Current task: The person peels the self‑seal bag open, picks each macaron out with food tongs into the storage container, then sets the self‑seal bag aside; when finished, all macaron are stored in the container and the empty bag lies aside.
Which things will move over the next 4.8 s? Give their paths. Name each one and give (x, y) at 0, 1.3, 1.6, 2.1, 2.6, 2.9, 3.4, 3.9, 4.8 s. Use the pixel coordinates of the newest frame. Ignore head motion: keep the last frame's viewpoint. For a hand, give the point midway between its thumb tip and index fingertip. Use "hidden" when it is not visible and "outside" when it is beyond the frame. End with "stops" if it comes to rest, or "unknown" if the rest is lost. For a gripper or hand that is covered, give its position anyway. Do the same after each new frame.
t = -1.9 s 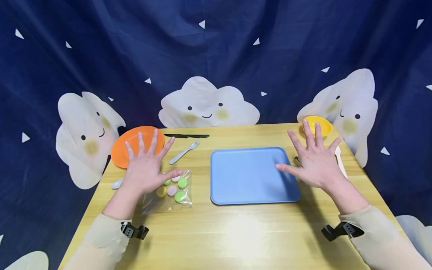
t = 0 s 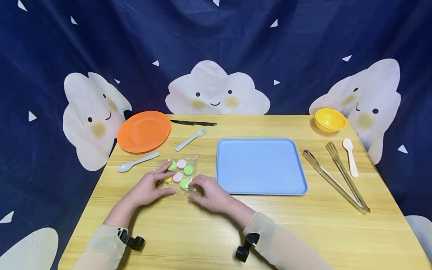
left hand: (174, 183) (174, 183) (174, 183) (175, 183) (174, 183) (175, 183) (174, 183) (173, 180) (166, 178)
right hand: (186, 193) (193, 185) (189, 184) (198, 181) (197, 174) (200, 173) (198, 169) (203, 171) (193, 179)

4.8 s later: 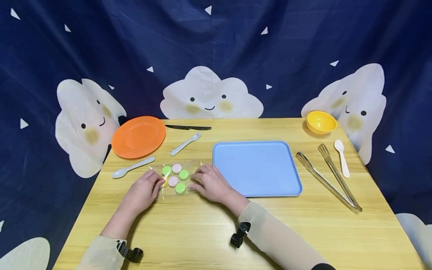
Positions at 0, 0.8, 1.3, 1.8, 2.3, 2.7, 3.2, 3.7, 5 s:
metal food tongs: (331, 179) (331, 179) (331, 179) (331, 179) (331, 179) (332, 179) (332, 176) (328, 167) (242, 169)
right hand: (188, 183) (204, 174) (239, 161) (285, 159) (333, 167) (338, 178) (333, 179) (328, 173) (244, 170)

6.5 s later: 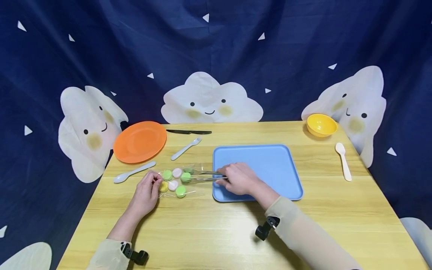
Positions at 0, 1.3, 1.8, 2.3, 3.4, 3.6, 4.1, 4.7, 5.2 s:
metal food tongs: (213, 176) (255, 159) (246, 161) (227, 177) (218, 176) (212, 178) (208, 186) (222, 179) (265, 160)
green macaron: (186, 178) (230, 154) stops
green macaron: (181, 191) (181, 191) (181, 191) (181, 191) (181, 191) (181, 191) (181, 192) (196, 180) (238, 153)
right hand: (215, 179) (258, 164) (250, 167) (231, 177) (222, 177) (215, 179) (211, 187) (227, 181) (268, 165)

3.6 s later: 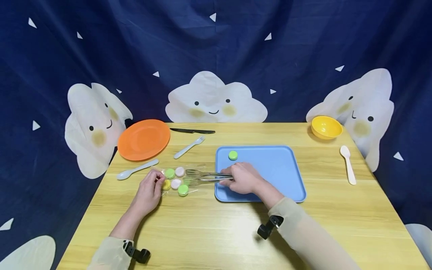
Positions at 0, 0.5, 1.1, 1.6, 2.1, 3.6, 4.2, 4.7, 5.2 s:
metal food tongs: (215, 178) (210, 186) (225, 179) (268, 161) (276, 161) (212, 176) (202, 176) (216, 172) (242, 169)
green macaron: (183, 191) (183, 191) (199, 180) (241, 153) (252, 154) stops
pink macaron: (180, 172) (180, 172) (180, 172) (180, 172) (180, 172) (180, 172) (179, 172) (188, 169) (214, 161)
right hand: (218, 179) (214, 186) (230, 181) (272, 166) (281, 164) (215, 179) (211, 183) (219, 176) (246, 175)

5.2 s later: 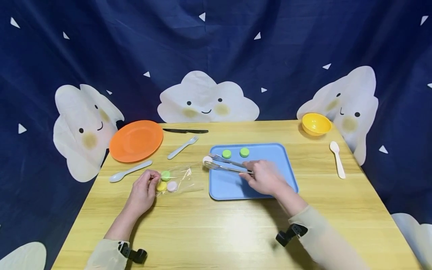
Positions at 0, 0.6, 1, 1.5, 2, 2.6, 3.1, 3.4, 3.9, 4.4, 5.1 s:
metal food tongs: (236, 167) (272, 159) (285, 160) (284, 160) (254, 165) (226, 175) (206, 179) (199, 181) (202, 181) (227, 177) (253, 177)
pink macaron: (207, 160) (245, 148) (260, 148) stops
pink macaron: (171, 186) (171, 186) (171, 186) (171, 186) (171, 186) (171, 186) (171, 186) (171, 185) (176, 182) (198, 177) (225, 174)
right hand: (240, 172) (279, 169) (292, 171) (289, 168) (259, 172) (229, 178) (210, 181) (204, 185) (209, 186) (231, 180) (258, 181)

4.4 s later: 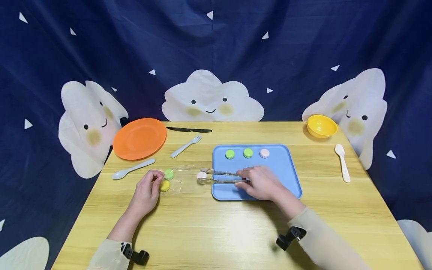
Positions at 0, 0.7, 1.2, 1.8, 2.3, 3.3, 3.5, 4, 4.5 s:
metal food tongs: (230, 178) (257, 178) (255, 177) (220, 180) (200, 181) (196, 183) (202, 181) (225, 177) (256, 174)
pink macaron: (202, 177) (229, 174) stops
yellow macaron: (165, 185) (165, 185) (165, 185) (165, 185) (165, 185) (169, 185) (173, 183) (196, 177) (225, 169)
right hand: (234, 181) (262, 183) (259, 182) (225, 185) (206, 185) (204, 187) (209, 186) (232, 181) (262, 178)

